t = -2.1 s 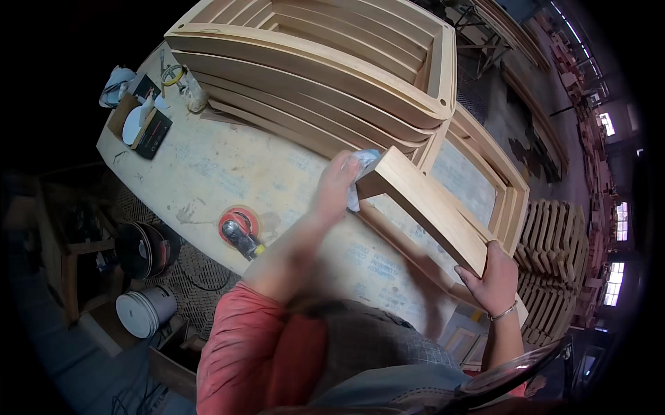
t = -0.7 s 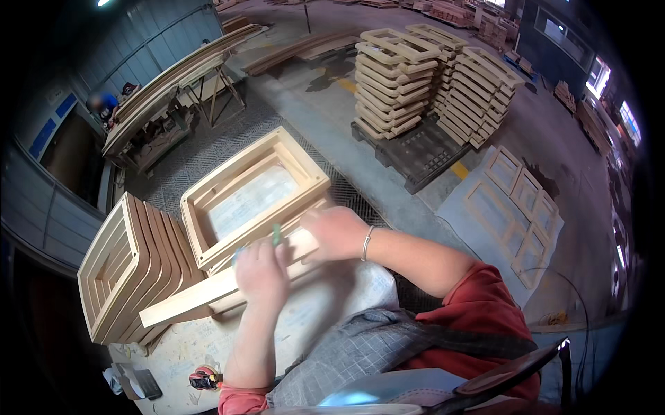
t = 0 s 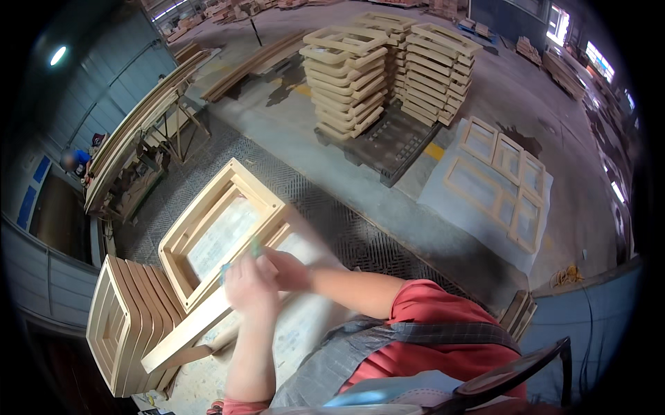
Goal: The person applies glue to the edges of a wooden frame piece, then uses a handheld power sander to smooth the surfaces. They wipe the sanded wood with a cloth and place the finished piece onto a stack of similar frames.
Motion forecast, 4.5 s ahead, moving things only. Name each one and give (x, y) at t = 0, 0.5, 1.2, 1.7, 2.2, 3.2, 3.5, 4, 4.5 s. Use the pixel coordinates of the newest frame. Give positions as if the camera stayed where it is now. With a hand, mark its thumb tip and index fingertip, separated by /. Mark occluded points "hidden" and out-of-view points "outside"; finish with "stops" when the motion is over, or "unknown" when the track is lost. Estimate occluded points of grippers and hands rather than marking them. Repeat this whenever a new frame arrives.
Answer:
light wooden frame: (208, 316) (220, 312) (231, 314) (223, 310) (169, 316) (170, 336) (167, 341) (180, 328) (178, 330)
blue-green sanding cloth pad: (241, 259) (150, 347) (171, 324) (139, 347) (157, 353) (102, 349) (127, 297) (112, 326) (94, 352)
left hand: (253, 264)/(246, 258) (153, 350)/(154, 346) (190, 318)/(184, 313) (144, 345)/(145, 341) (149, 356)/(148, 339) (104, 350)/(109, 341) (148, 298)/(138, 296) (125, 325)/(125, 325) (97, 357)/(105, 352)
right hand: (259, 281)/(255, 265) (266, 284)/(260, 261) (286, 268)/(281, 247) (298, 265)/(297, 246) (148, 332)/(140, 289) (202, 313)/(192, 292) (205, 316)/(192, 288) (215, 314)/(201, 287) (216, 321)/(200, 292)

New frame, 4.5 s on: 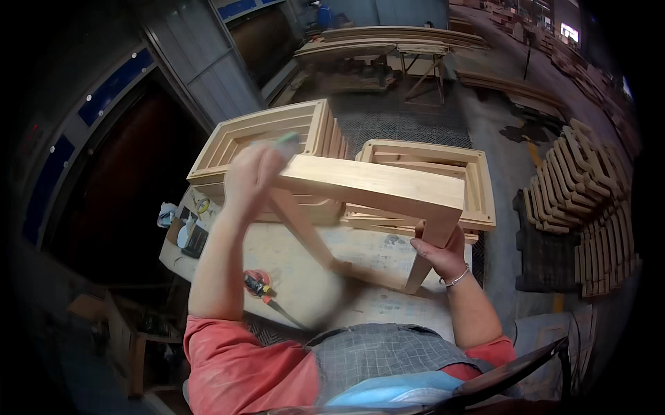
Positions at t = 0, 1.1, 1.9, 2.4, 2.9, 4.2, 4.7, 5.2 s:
light wooden frame: (364, 216) (399, 268) (382, 267) (399, 267) (380, 237) (382, 219) (393, 224) (382, 217)
blue-green sanding cloth pad: (275, 145) (307, 217) (428, 248) (309, 209) (292, 198) (357, 150) (334, 145) (339, 251)
left hand: (279, 152)/(282, 156) (321, 226)/(324, 221) (444, 270)/(442, 255) (319, 217)/(322, 213) (292, 202)/(297, 201) (389, 177)/(381, 157) (370, 168)/(365, 155) (329, 236)/(342, 237)
right hand: (408, 246)/(418, 215) (391, 273)/(417, 254) (471, 291)/(492, 271) (498, 277)/(510, 258) (456, 255)/(472, 214) (416, 208)/(444, 183) (439, 228)/(463, 192) (437, 232)/(464, 195)

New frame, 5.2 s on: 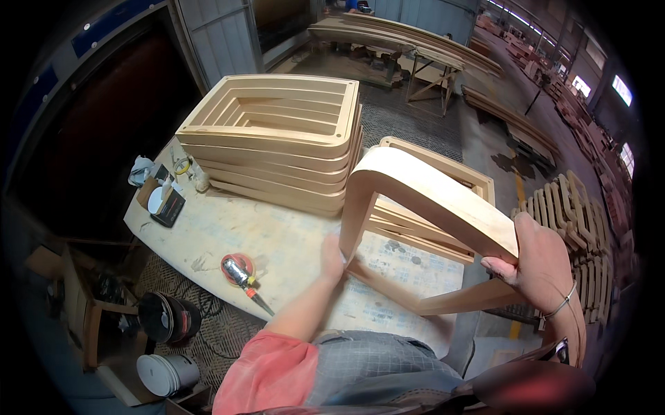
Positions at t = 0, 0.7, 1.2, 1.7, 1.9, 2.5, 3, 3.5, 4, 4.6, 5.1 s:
light wooden frame: (431, 237) (427, 239) (429, 228) (409, 220) (415, 221) (412, 220) (408, 219) (413, 238) (426, 240) (433, 219) (388, 210)
blue-green sanding cloth pad: (343, 251) (430, 164) (487, 175) (423, 139) (474, 170) (422, 136) (543, 241) (369, 131) (333, 214) (313, 258) (312, 257)
left hand: (335, 232)/(347, 235) (457, 193)/(456, 178) (493, 197)/(487, 184) (423, 146)/(403, 139) (482, 194)/(470, 175) (424, 152)/(402, 130) (554, 279)/(556, 253) (337, 130)/(360, 127) (348, 242)/(351, 240) (313, 255)/(301, 234) (356, 288)/(368, 275)
right hand: (487, 265)/(519, 237) (480, 254)/(506, 232) (495, 265)/(514, 229) (484, 260)/(504, 227) (487, 257)/(506, 229) (486, 262)/(505, 235) (500, 269)/(503, 240) (489, 283)/(505, 253) (499, 278)/(508, 264) (458, 292)/(465, 279) (467, 248)/(484, 225)

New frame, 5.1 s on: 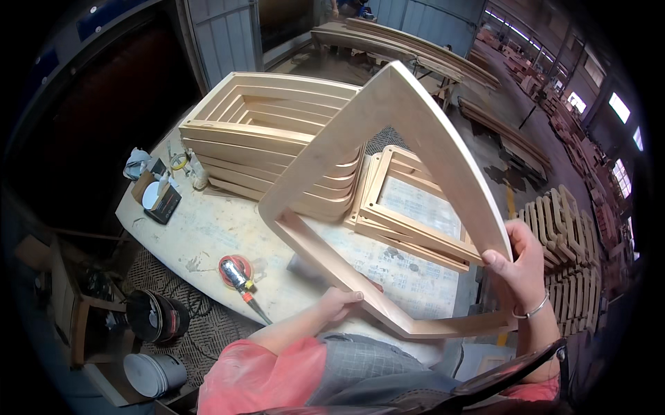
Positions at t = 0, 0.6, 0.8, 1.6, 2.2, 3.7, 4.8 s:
light wooden frame: (395, 218) (333, 99) (382, 116) (308, 111) (285, 109) (261, 114) (261, 114)
light wooden frame: (424, 202) (424, 202) (424, 202) (424, 202) (424, 202) (413, 274) (378, 267)
blue-green sanding cloth pad: (314, 261) (312, 260) (312, 260) (312, 260) (312, 260) (305, 264) (251, 215)
left hand: (362, 294)/(373, 282) (205, 162)/(194, 101) (191, 127)/(171, 54) (290, 147)/(293, 121) (284, 131)/(277, 115) (327, 266)/(327, 250) (224, 264)/(225, 250)
right hand: (481, 257)/(494, 236) (440, 157)/(432, 152) (437, 192)/(430, 187) (442, 341)/(433, 343) (419, 314)/(413, 315) (409, 336)/(421, 322) (398, 278)/(421, 275)

